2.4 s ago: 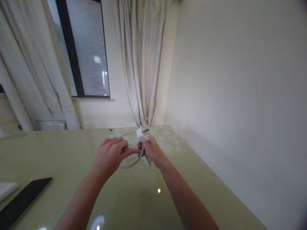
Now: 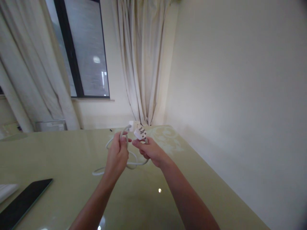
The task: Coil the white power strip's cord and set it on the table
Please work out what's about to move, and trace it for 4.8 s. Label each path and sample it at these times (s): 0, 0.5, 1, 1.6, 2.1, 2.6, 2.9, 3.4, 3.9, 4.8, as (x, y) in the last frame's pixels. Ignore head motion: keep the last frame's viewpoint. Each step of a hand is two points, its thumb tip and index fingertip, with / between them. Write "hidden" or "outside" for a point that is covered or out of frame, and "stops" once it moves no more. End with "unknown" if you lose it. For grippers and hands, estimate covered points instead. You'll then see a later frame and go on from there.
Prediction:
white power strip with cord: (134, 127) (135, 127) (121, 125) (115, 137) (135, 139) (136, 137) (136, 135) (143, 139) (144, 141) (116, 147)
right hand: (133, 140)/(134, 143) (136, 136)/(134, 140) (147, 129)/(146, 132) (186, 117)/(181, 115) (137, 133)/(138, 130) (137, 137)/(135, 130) (135, 136)/(135, 141) (145, 129)/(143, 133) (147, 136)/(147, 143) (279, 148)/(264, 151)

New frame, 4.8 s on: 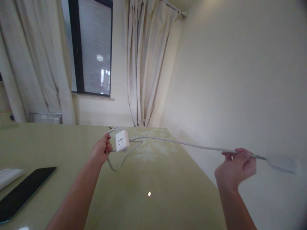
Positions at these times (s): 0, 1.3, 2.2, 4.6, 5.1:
white power strip with cord: (122, 141) (127, 131) (136, 134) (133, 157) (135, 155)
left hand: (110, 132)/(109, 137) (94, 126)/(101, 128) (122, 126)/(122, 125) (137, 146)/(132, 152) (107, 140)/(95, 149)
right hand: (248, 150)/(239, 152) (158, 123)/(154, 122) (149, 140)/(144, 141) unknown

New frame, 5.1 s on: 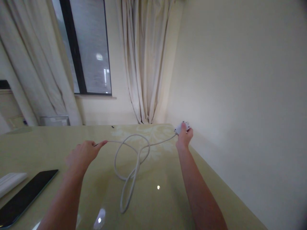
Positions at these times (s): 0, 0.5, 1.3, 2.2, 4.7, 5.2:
white power strip with cord: (137, 155) (137, 152) (135, 154) (135, 159) (89, 156) (105, 154)
left hand: (107, 141)/(96, 150) (111, 142)/(113, 143) (131, 146)/(126, 150) unknown
right hand: (183, 124)/(177, 124) (192, 119)/(197, 118) (135, 150)/(138, 146) (139, 155)/(143, 145) (141, 176)/(140, 175) (139, 178)/(138, 179)

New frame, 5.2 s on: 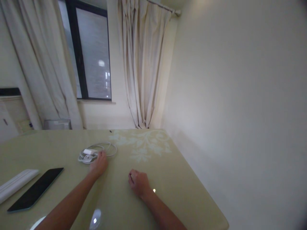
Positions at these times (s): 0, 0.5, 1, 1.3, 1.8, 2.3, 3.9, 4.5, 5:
white power strip with cord: (102, 156) (115, 155) (137, 150) (132, 150) (133, 150) (126, 151) (134, 158) stops
right hand: (130, 177)/(129, 178) (131, 175)/(129, 175) (151, 155)/(150, 151) (140, 148)/(142, 144) (127, 156)/(132, 152) (151, 134)/(149, 136) (135, 149)/(137, 146) (137, 151)/(140, 148) (133, 156)/(136, 154)

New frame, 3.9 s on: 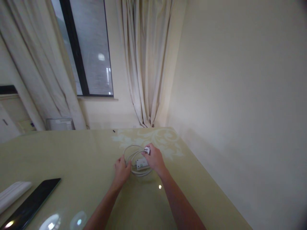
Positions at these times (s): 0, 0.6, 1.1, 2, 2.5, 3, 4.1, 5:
white power strip with cord: (142, 164) (142, 162) (141, 164) (130, 171) (108, 142) (129, 155) (184, 126) (188, 130)
left hand: (129, 161)/(126, 155) (133, 168)/(133, 158) (134, 164)/(132, 151) unknown
right hand: (143, 153)/(145, 149) (145, 156)/(148, 152) (141, 162)/(144, 159) (146, 161)/(147, 156) (146, 166)/(146, 159) (126, 165)/(128, 149) (169, 134)/(173, 132) (185, 126)/(182, 132)

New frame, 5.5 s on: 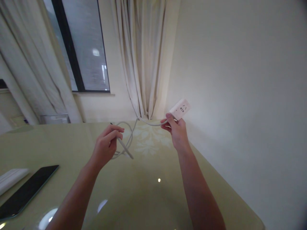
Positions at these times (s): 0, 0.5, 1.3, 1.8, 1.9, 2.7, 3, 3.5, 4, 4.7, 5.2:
white power strip with cord: (179, 110) (155, 116) (184, 111) (177, 113) (186, 115) (202, 117) (204, 127) (203, 149) (201, 142) (174, 140) (175, 137)
left hand: (115, 135)/(121, 141) (115, 132)/(115, 140) (124, 137)/(128, 132) (124, 134)/(128, 133) (121, 133)/(126, 132) (118, 130)/(122, 129) (117, 130)/(118, 128) (109, 125)/(107, 122) (115, 131)/(114, 129) (127, 132)/(126, 127) (146, 142)/(146, 135)
right hand: (167, 113)/(167, 117) (149, 125)/(155, 121) (175, 108)/(173, 114) (172, 110)/(171, 116) (178, 110)/(177, 116) (185, 110)/(180, 113) (184, 111)/(175, 110) (176, 115)/(175, 115) (171, 113)/(170, 117) (140, 128)/(139, 136) (142, 129)/(138, 135)

